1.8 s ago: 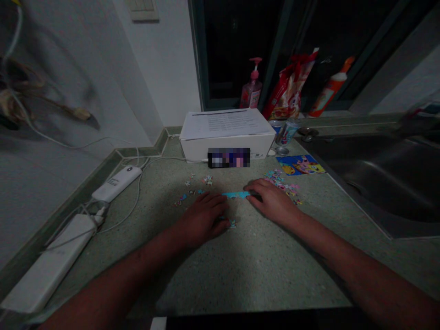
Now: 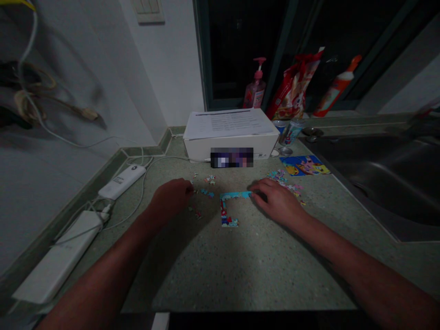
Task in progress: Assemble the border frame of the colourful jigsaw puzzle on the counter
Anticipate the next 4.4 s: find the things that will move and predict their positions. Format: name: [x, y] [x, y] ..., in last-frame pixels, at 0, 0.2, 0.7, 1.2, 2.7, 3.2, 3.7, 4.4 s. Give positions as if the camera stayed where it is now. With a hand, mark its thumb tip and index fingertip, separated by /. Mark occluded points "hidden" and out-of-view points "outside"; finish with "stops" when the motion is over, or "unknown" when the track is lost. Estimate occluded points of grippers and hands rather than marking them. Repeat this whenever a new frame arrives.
turquoise puzzle piece: [204, 192] [204, 192] [205, 192] [204, 192] [230, 211] [241, 201] [254, 194] [254, 193]
left hand: [189, 191]/[191, 194] [199, 192]/[204, 192] [200, 191]/[203, 193] [198, 193]/[200, 193] [231, 211]/[229, 214] [228, 209]/[230, 207] [229, 219]/[232, 209] [229, 220]/[231, 211]
right hand: [253, 193]/[248, 193] [253, 193]/[249, 193] [256, 190]/[251, 189] [255, 190]/[250, 190] [233, 218]/[229, 208] [244, 205]/[237, 199] [255, 196]/[249, 191] [255, 197]/[249, 192]

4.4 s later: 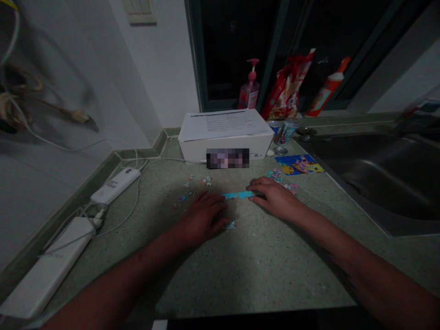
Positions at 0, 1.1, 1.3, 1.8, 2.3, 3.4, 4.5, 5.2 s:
partly assembled puzzle border: [227, 196] [224, 197] [223, 197] [221, 197] stops
left hand: [226, 221]/[228, 212] [229, 230]/[226, 225] [229, 229]/[225, 225] [225, 229]/[223, 224] [222, 228]/[221, 225] [210, 212]/[210, 212] [212, 226]/[206, 228] [213, 226]/[208, 226]

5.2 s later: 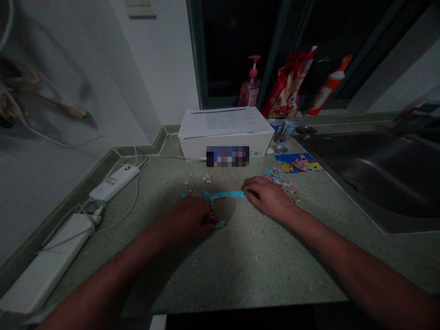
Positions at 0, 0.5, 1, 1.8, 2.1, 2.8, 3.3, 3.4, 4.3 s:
sky-blue puzzle piece: [206, 193] [206, 193] [206, 193] [203, 194] [209, 196] [229, 205] [247, 191] stops
left hand: [212, 223]/[207, 223] [197, 200]/[197, 203] [203, 195]/[206, 193] [200, 196]/[202, 193] [201, 195]/[204, 196] [223, 207]/[222, 209] [221, 208]/[223, 201] stops
right hand: [247, 192]/[242, 194] [247, 192]/[242, 193] [248, 190]/[243, 191] [247, 191]/[243, 192] [240, 196]/[233, 196] [231, 210]/[225, 205] [250, 191]/[248, 190] [249, 193]/[247, 192] [250, 194]/[245, 196]

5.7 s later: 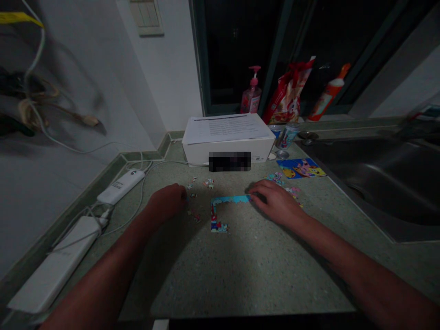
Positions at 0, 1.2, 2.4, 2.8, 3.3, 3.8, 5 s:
blue and purple puzzle piece: [186, 198] [210, 197] [228, 218] [229, 218] [231, 215] [252, 194] [253, 198]
left hand: [182, 198]/[182, 201] [209, 199]/[212, 198] [227, 214]/[223, 219] [228, 214]/[224, 219] [225, 210]/[224, 215] [219, 212]/[226, 209] [220, 215]/[226, 211]
right hand: [252, 195]/[247, 196] [258, 188]/[250, 188] [231, 221]/[227, 215] [232, 220]/[228, 214] [235, 217]/[230, 212] [256, 196]/[251, 193] [258, 199]/[254, 198]

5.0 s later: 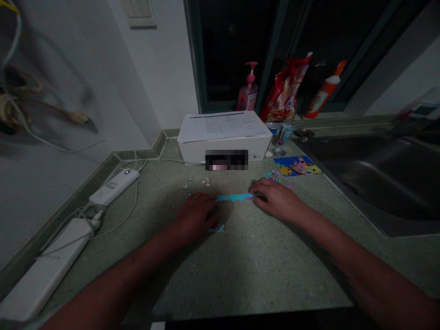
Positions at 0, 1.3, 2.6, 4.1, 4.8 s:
left hand: [217, 214]/[223, 210] [215, 211]/[221, 207] [171, 202]/[171, 207] [180, 205]/[181, 209] [187, 201]/[187, 201]

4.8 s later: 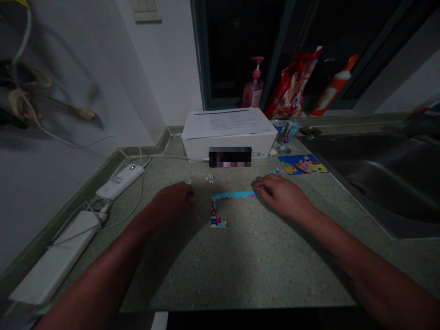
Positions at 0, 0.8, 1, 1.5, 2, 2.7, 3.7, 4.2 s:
dark and white patterned puzzle piece: [193, 192] [193, 191] [194, 191] [211, 198] [227, 215] [230, 216] [255, 202] [255, 203]
left hand: [190, 197]/[191, 198] [188, 192]/[190, 195] [190, 192]/[193, 195] [210, 202]/[210, 206] [228, 219]/[228, 223] [234, 221]/[233, 216] [221, 208]/[225, 202] [221, 211]/[226, 205]
right hand: [259, 188]/[254, 190] [258, 187]/[254, 189] [258, 188]/[254, 189] [244, 202]/[234, 194] [230, 225]/[227, 223] [235, 222]/[230, 219] [260, 205]/[256, 200] [260, 206]/[255, 201]

